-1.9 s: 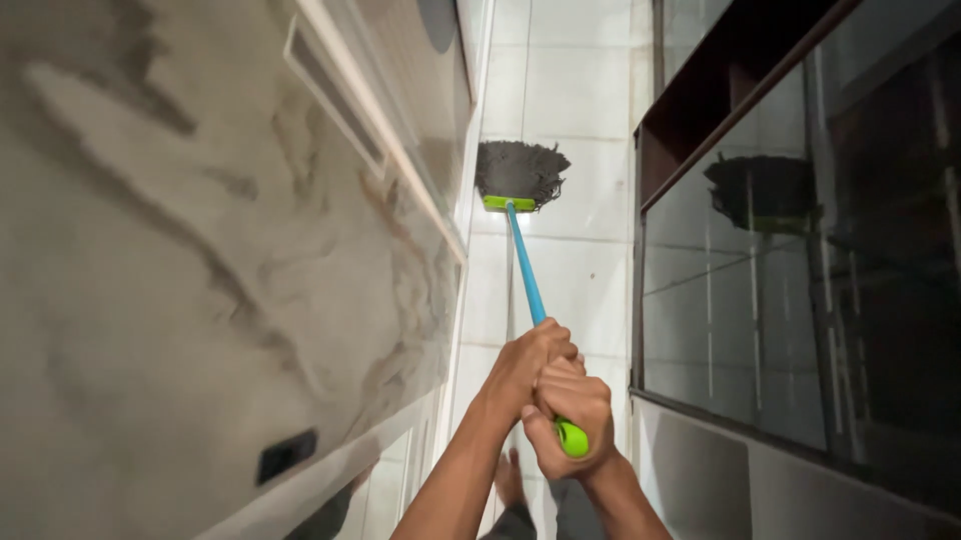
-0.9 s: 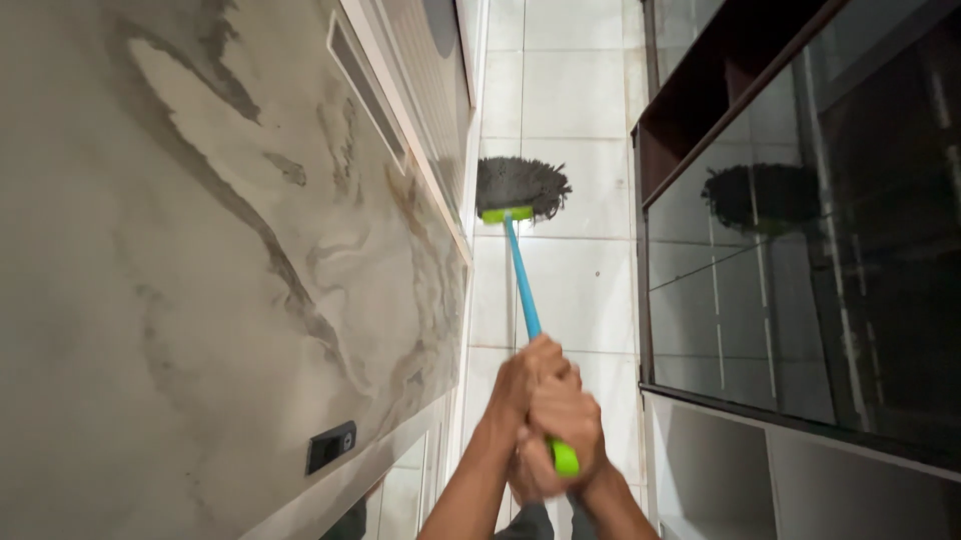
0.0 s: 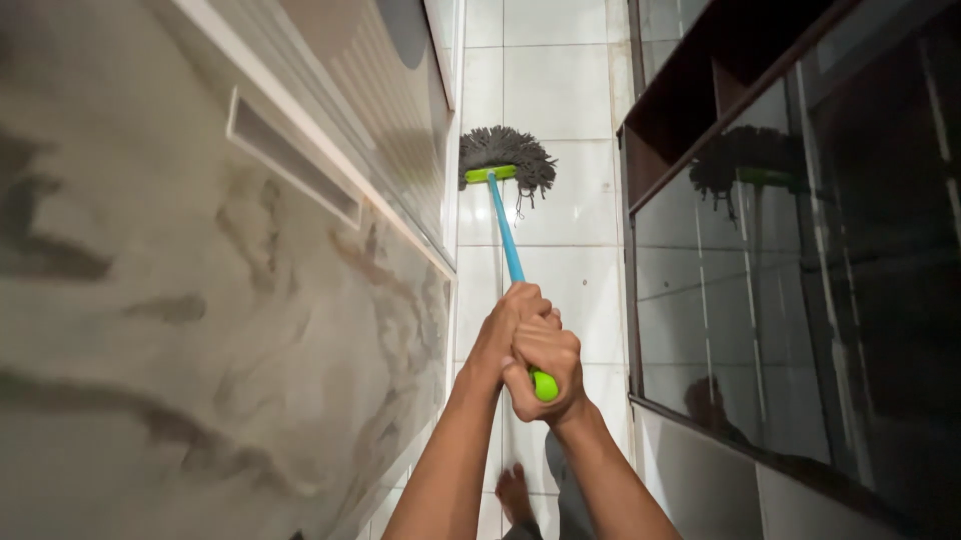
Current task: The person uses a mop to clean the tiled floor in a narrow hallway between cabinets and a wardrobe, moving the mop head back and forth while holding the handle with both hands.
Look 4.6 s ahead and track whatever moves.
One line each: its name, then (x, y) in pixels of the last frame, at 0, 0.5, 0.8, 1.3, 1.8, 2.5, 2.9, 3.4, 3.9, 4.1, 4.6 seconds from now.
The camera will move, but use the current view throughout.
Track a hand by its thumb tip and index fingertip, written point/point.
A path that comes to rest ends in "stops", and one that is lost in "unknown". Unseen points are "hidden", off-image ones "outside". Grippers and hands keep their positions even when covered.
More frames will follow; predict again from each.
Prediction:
string mop with blue handle and green fittings: (506, 233) (521, 194) (516, 132) (529, 158) (535, 221) (542, 231) (550, 213) (542, 300) (546, 400) (523, 389) (512, 422)
left hand: (554, 316)/(536, 331) (563, 281)/(557, 287) (561, 225)/(551, 229) (571, 240)/(553, 250) (580, 319)/(571, 325) (585, 337)/(566, 345) (579, 296)/(565, 313) (580, 372)/(553, 380) (591, 484)/(574, 490) (547, 462)/(545, 468) (556, 522)/(551, 523)
right hand: (516, 364)/(534, 371) (539, 315)/(558, 320) (540, 249)/(555, 254) (550, 286)/(564, 291) (541, 354)/(566, 367) (543, 390)/(566, 401) (548, 363)/(559, 371) (531, 450)/(558, 458) outside outside outside

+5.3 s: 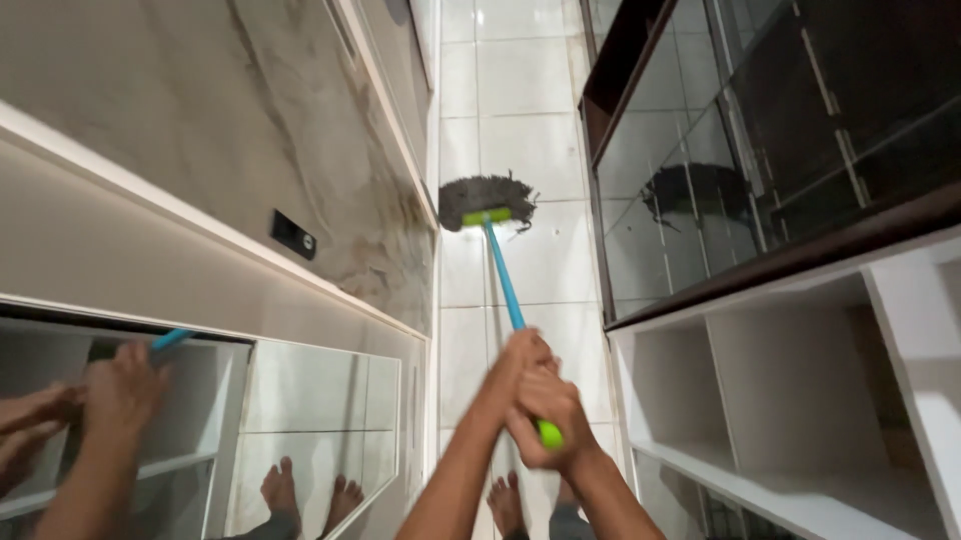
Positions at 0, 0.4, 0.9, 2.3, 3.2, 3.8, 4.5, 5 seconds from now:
string mop with blue handle and green fittings: (502, 274) (524, 286) (539, 265) (609, 262) (619, 263) (583, 270) (536, 285) (518, 307)
left hand: (555, 349)/(553, 348) (571, 371)/(559, 378) (575, 362)/(569, 357) (666, 359)/(657, 351) (668, 374)/(666, 360) (619, 368)/(616, 372) (585, 364)/(575, 374) (561, 411)/(551, 420)
right hand: (515, 411)/(528, 417) (535, 426)/(554, 435) (545, 404)/(553, 409) (655, 377)/(671, 389) (659, 396)/(668, 404) (599, 399)/(618, 409) (553, 410)/(574, 422) (524, 473)/(529, 473)

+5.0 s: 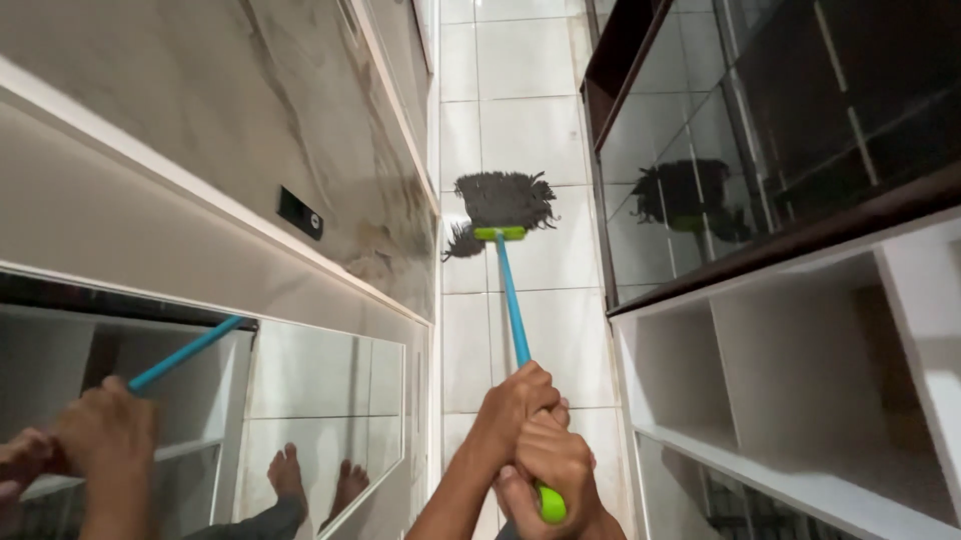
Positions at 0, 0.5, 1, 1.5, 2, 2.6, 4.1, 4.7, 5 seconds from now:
string mop with blue handle and green fittings: (512, 300) (488, 265) (503, 272) (500, 207) (480, 289) (480, 310) (541, 317) (595, 397) (596, 373)
left hand: (555, 405)/(545, 414) (529, 353)/(527, 354) (561, 291)/(556, 305) (542, 281)/(540, 294) (519, 355)/(509, 374) (531, 380)/(516, 401) (587, 404)/(570, 410) (651, 457)/(627, 466) (645, 470)/(627, 462)
right hand: (514, 468)/(519, 469) (500, 403)/(517, 411) (529, 370)/(551, 386) (503, 400)/(531, 403) (479, 452)/(506, 453) (491, 484)/(514, 487) (552, 469)/(568, 489) outside outside

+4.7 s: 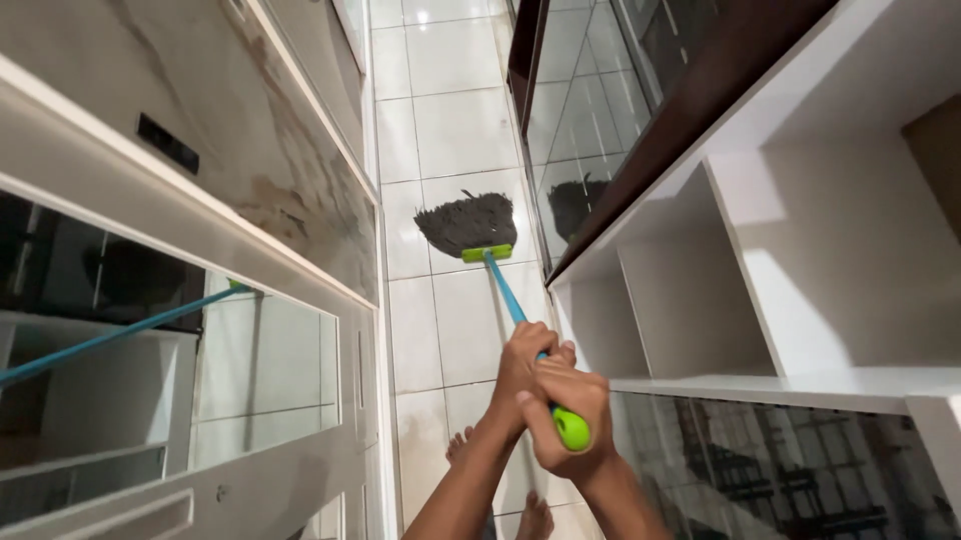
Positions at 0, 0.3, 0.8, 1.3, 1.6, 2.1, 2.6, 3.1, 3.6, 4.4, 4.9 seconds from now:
string mop with blue handle and green fittings: (506, 293) (512, 281) (527, 316) (564, 336) (548, 297) (568, 317) (500, 273) (468, 223) (453, 285) (460, 308) (487, 302)
left hand: (569, 348)/(549, 360) (573, 371)/(556, 366) (572, 381)/(569, 385) (632, 422)/(615, 426) (590, 390)/(581, 382) (631, 403)/(618, 407) (552, 359)/(535, 372) (512, 310)/(506, 314) (516, 361)/(506, 367) (522, 386)/(511, 389) (531, 388)/(524, 379)
right hand: (532, 400)/(549, 411) (539, 420)/(546, 427) (554, 441)/(563, 451) (613, 488)/(624, 500) (579, 446)/(590, 453) (618, 479)/(634, 491) (515, 424)/(531, 433) (478, 344)/(486, 351) (488, 424)/(500, 430) (502, 460)/(507, 463) (505, 442)/(508, 446)

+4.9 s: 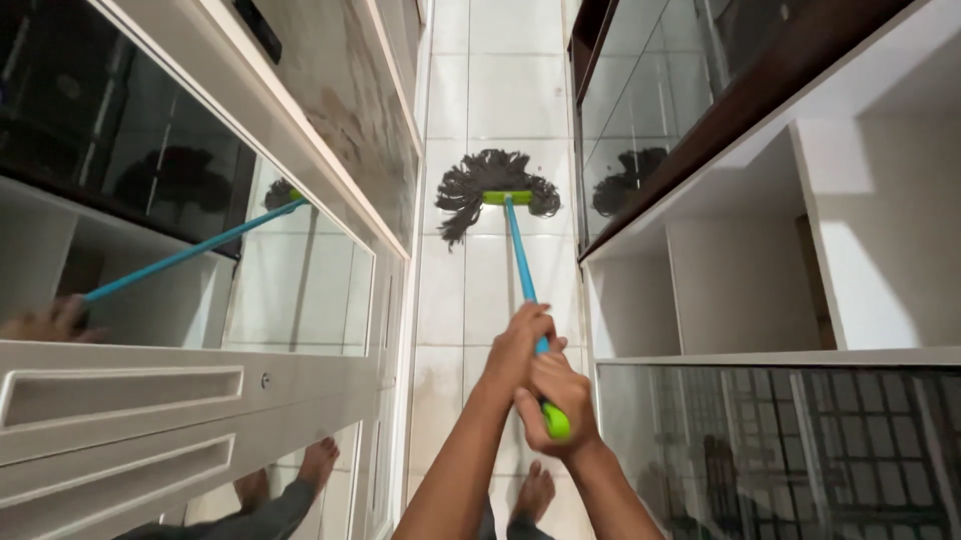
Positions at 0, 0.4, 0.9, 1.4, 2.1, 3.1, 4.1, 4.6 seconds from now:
string mop with blue handle and green fittings: (521, 255) (499, 292) (471, 177) (454, 203) (442, 195) (464, 321) (442, 376) (463, 353)
left hand: (552, 350)/(546, 340) (545, 387)/(525, 394) (510, 253)/(506, 251) (490, 310)/(476, 315) (473, 300)/(465, 301) (506, 410)/(493, 416) (481, 481)/(467, 490) (485, 451)/(483, 432)
right hand: (525, 390)/(528, 394) (503, 462)/(525, 464) (484, 284)/(486, 284) (445, 369)/(461, 374) (439, 358)/(449, 356) (478, 494)/(491, 497) outside outside

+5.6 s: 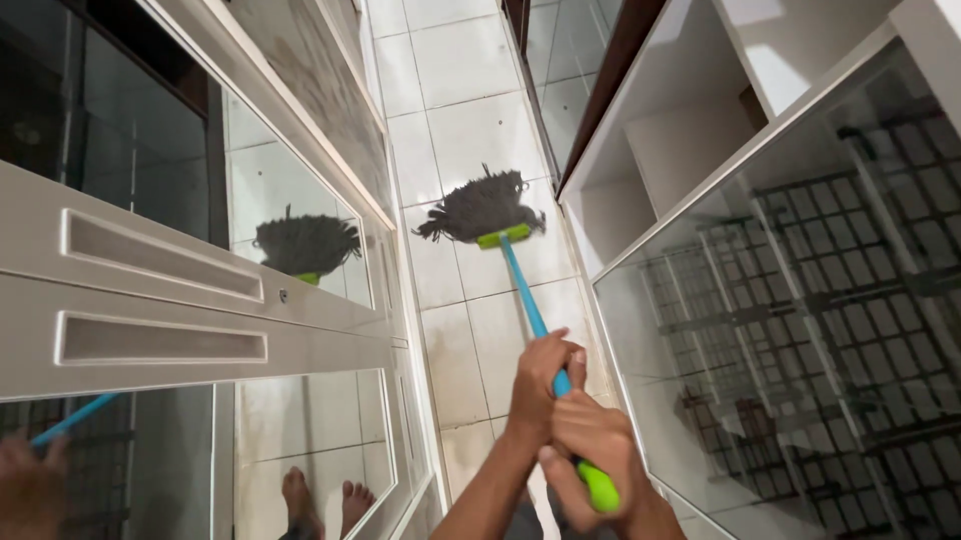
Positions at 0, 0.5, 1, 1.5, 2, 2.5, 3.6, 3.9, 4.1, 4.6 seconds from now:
string mop with blue handle and green fittings: (526, 294) (528, 265) (573, 272) (591, 272) (581, 267) (521, 323) (457, 279) (458, 298) (462, 317) (485, 387)
left hand: (580, 354)/(576, 356) (563, 363)/(556, 332) (635, 348)/(628, 340) (644, 348)/(632, 335) (637, 359)/(620, 358) (586, 378)/(570, 398) (503, 365)/(488, 366) (508, 371)/(492, 380) (522, 369)/(507, 380) (537, 434)/(523, 442)
right hand: (555, 457)/(573, 467) (552, 425)/(558, 427) (637, 423)/(657, 432) (648, 434)/(668, 441) (628, 420)/(647, 424) (579, 488)/(608, 494) (473, 446)/(488, 448) (479, 466)/(495, 471) (494, 459)/(512, 464) outside

